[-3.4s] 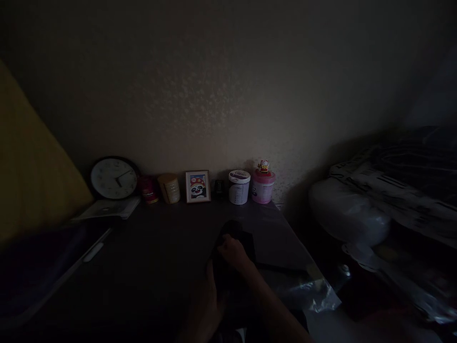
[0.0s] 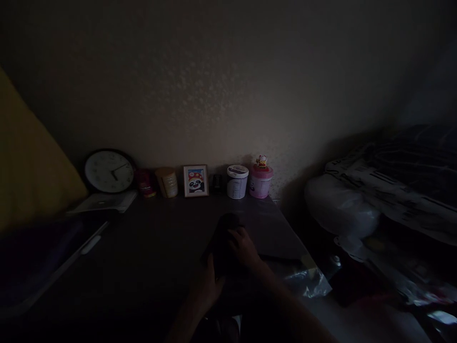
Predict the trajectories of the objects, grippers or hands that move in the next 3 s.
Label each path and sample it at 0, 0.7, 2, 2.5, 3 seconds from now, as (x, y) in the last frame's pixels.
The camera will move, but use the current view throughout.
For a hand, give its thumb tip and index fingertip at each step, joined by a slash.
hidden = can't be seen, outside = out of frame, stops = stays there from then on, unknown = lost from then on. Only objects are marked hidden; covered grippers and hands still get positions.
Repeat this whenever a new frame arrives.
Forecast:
right hand: (229, 240)/(227, 230) (220, 250)/(215, 243) (240, 227)/(234, 227) (238, 233)/(231, 229) (238, 232)/(231, 227)

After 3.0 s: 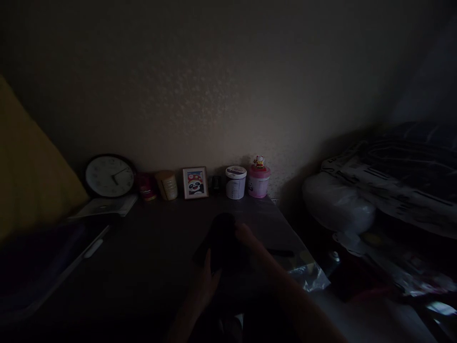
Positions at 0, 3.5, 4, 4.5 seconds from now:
right hand: (238, 232)/(231, 227) (231, 228)/(234, 222) (225, 226)/(234, 217) (227, 227)/(232, 221)

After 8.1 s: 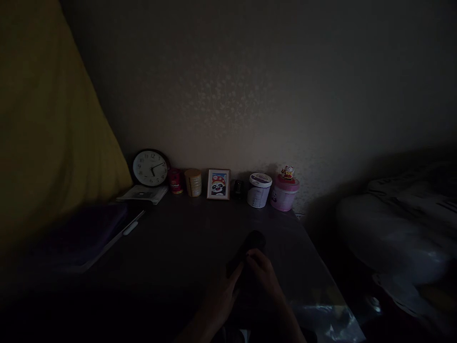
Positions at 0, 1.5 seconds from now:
left hand: (234, 288)/(242, 261) (224, 292)/(231, 263)
right hand: (249, 257)/(246, 257) (241, 254)/(232, 247)

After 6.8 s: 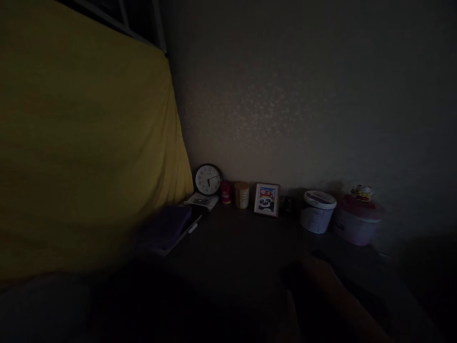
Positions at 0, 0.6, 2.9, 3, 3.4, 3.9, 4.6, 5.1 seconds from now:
black folding umbrella: (325, 295) (325, 298) (315, 298) (313, 297) (315, 299) (315, 299) (314, 292) (312, 286)
right hand: (306, 266)/(293, 255) (306, 281)/(295, 272) (304, 269)/(305, 259) (294, 268)/(295, 259) (289, 272)/(290, 267) (285, 274)/(282, 275) (298, 267)/(291, 267) (310, 260)/(302, 254)

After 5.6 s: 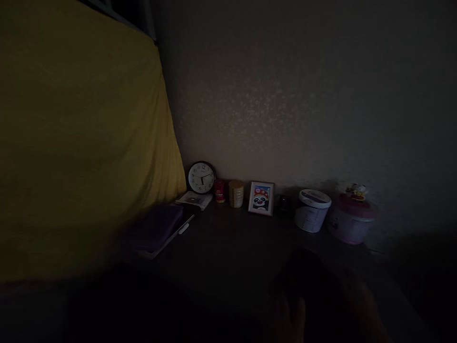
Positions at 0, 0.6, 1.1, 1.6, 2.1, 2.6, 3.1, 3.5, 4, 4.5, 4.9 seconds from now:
black folding umbrella: (308, 291) (313, 302) (310, 299) (305, 296) (309, 299) (306, 295) (306, 294) (306, 297) (312, 305) (313, 305) (311, 302)
left hand: (287, 326)/(297, 298) outside/(298, 302) (287, 329)/(289, 303) (290, 334)/(291, 313) (301, 329)/(305, 301) (289, 323)/(298, 296) (295, 332)/(298, 301) (293, 328)/(298, 299) (297, 337)/(298, 301) (293, 342)/(297, 298) (289, 338)/(290, 292)
right hand: (330, 275)/(324, 265) (357, 314)/(348, 307) (322, 273)/(319, 268) (291, 265)/(291, 260) (286, 269)/(283, 273) (294, 282)/(286, 285) (302, 253)/(296, 253) (300, 263)/(293, 257) (358, 310)/(350, 305) (345, 302)/(338, 301) (346, 305)/(340, 305)

